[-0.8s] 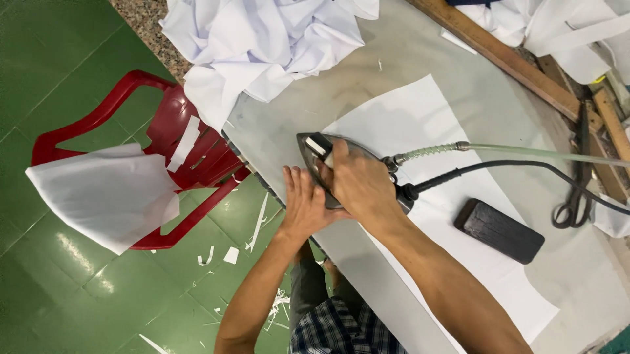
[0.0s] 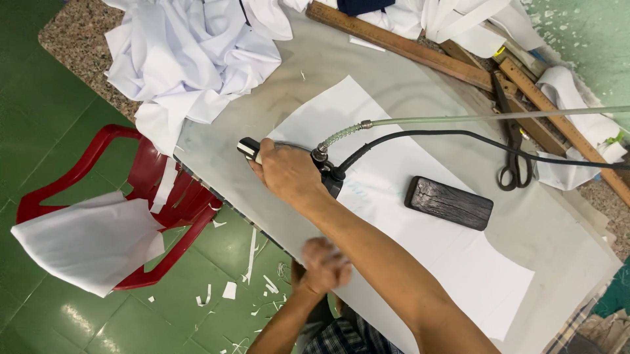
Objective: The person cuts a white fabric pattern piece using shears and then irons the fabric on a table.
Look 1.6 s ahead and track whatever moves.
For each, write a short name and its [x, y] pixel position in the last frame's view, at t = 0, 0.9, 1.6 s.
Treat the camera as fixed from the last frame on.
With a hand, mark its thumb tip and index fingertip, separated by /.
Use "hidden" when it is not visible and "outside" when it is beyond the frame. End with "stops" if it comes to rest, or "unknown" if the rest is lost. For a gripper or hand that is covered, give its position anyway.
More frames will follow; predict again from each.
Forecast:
black and steel steam iron: [292, 169] [287, 174] [280, 142]
dark rectangular weight block: [449, 203] [426, 232] [312, 219]
left hand: [349, 262]/[346, 262] [435, 251]/[437, 229] [322, 238]/[343, 227]
right hand: [252, 161]/[272, 155] [251, 165]/[272, 155] [236, 144]/[254, 130]

